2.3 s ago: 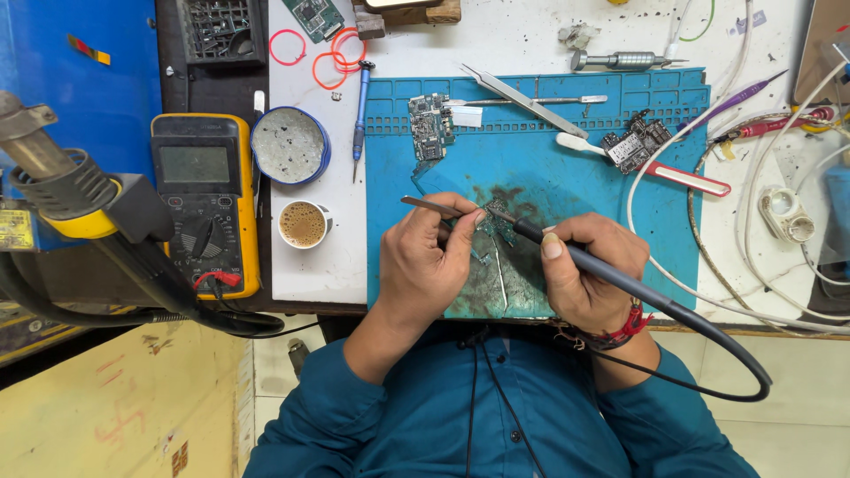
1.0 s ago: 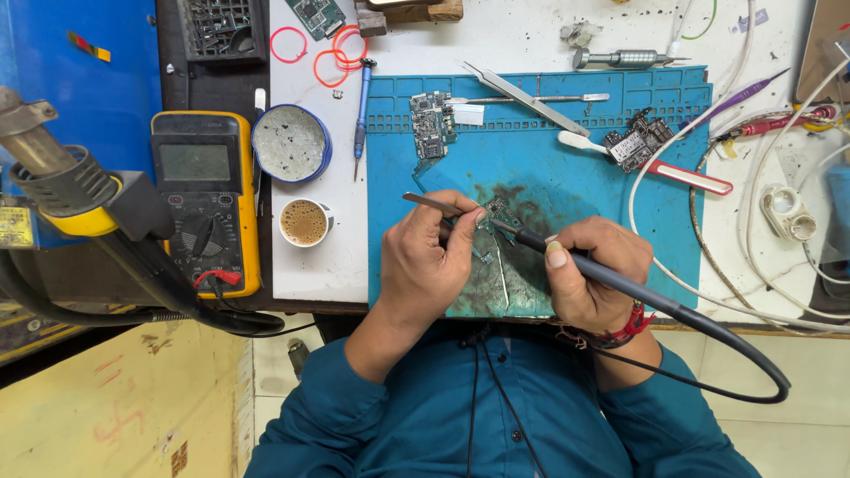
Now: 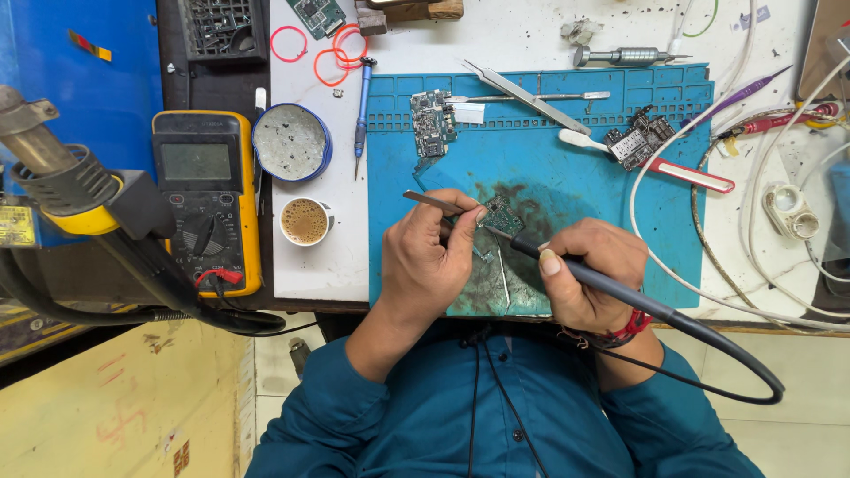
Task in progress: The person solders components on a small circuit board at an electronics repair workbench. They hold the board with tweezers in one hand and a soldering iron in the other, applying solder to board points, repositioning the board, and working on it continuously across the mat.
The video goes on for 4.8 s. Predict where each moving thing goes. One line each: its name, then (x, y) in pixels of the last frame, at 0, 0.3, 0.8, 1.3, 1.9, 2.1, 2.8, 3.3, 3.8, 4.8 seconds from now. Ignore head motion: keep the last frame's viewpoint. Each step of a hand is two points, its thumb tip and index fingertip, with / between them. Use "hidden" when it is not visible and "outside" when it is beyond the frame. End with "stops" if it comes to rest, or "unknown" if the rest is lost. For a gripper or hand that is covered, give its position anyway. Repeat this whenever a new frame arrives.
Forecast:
grey and black soldering iron: (582, 272) (580, 272) (587, 244) (523, 238) (542, 242) (583, 234) (579, 282) (573, 281) (577, 281) (589, 277)
metal tweezers: (444, 204) (444, 204) (432, 199) (423, 200) (426, 215) (429, 212) (444, 209) stops
right hand: (544, 250)/(555, 253) (542, 250)/(555, 252) (557, 224)/(561, 203) (494, 253)/(499, 197) (499, 238)/(519, 195) (552, 219)/(585, 184) (545, 256)/(552, 256) (541, 258)/(548, 257) (544, 257)/(552, 258) (558, 249)/(560, 237)

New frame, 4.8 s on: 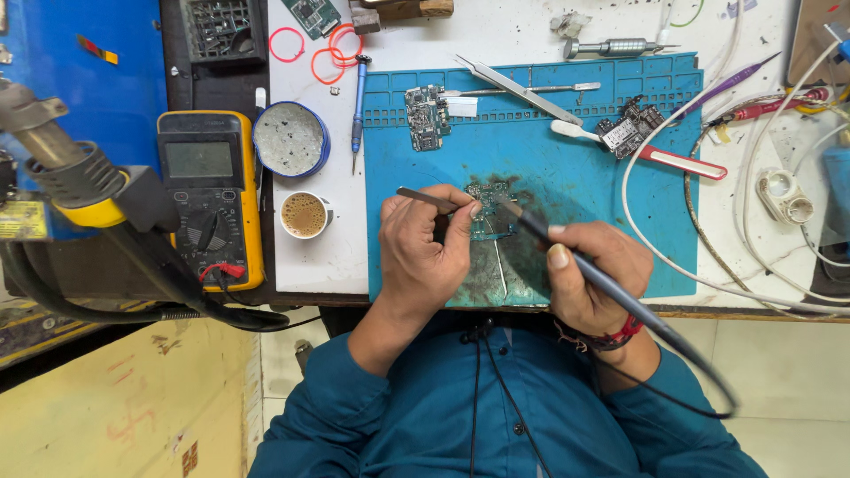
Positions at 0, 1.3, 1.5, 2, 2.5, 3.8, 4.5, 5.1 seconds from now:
grey and black soldering iron: (584, 266) (559, 263) (563, 261) (570, 276) (568, 275) (576, 272) (574, 263) (571, 266)
metal tweezers: (437, 202) (425, 256) (409, 201) (433, 207) (434, 206) (433, 204) (230, 154) (258, 128)
left hand: (477, 204)/(468, 204) (467, 259)/(459, 250) (455, 210)/(450, 202) (467, 211)/(464, 203) (467, 207)/(463, 202) (467, 207)/(464, 202) (268, 133)/(259, 117) (297, 124)/(293, 111)
right hand: (553, 239)/(555, 227) (516, 229)/(534, 217) (527, 228)/(546, 214) (532, 249)/(540, 243) (530, 247)/(538, 244) (541, 244)/(547, 238) (536, 237)/(546, 225) (527, 240)/(541, 226)

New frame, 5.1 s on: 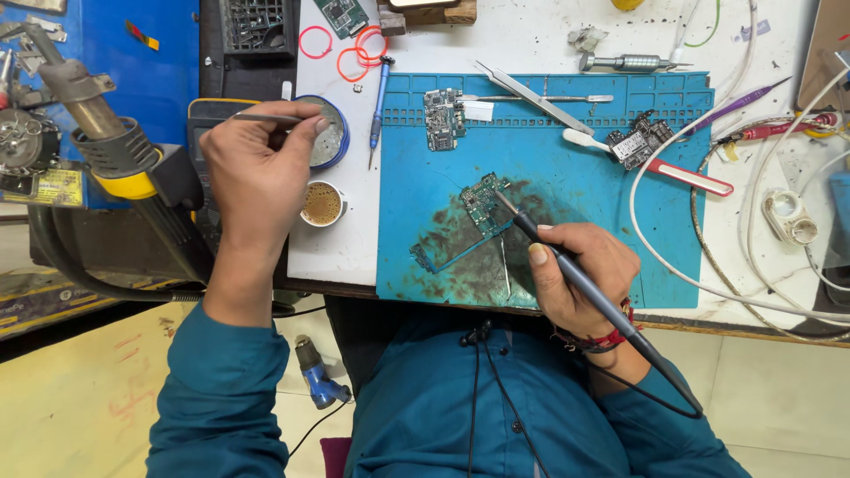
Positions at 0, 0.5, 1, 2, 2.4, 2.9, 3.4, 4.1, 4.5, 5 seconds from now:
metal tweezers: (282, 119) (343, 232) (415, 215) (440, 220) stops
left hand: (319, 118)/(316, 105) (409, 226)/(397, 215) (455, 208)/(449, 204) (473, 219)/(471, 212) stops
right hand: (533, 244)/(548, 231) (540, 242)/(553, 231) (542, 249)/(549, 250) (543, 251)/(552, 256) (540, 248)/(550, 253) (539, 249)/(549, 254) (538, 247)/(548, 252) (539, 248)/(549, 252) (540, 250)/(550, 255) (539, 258)/(552, 247)

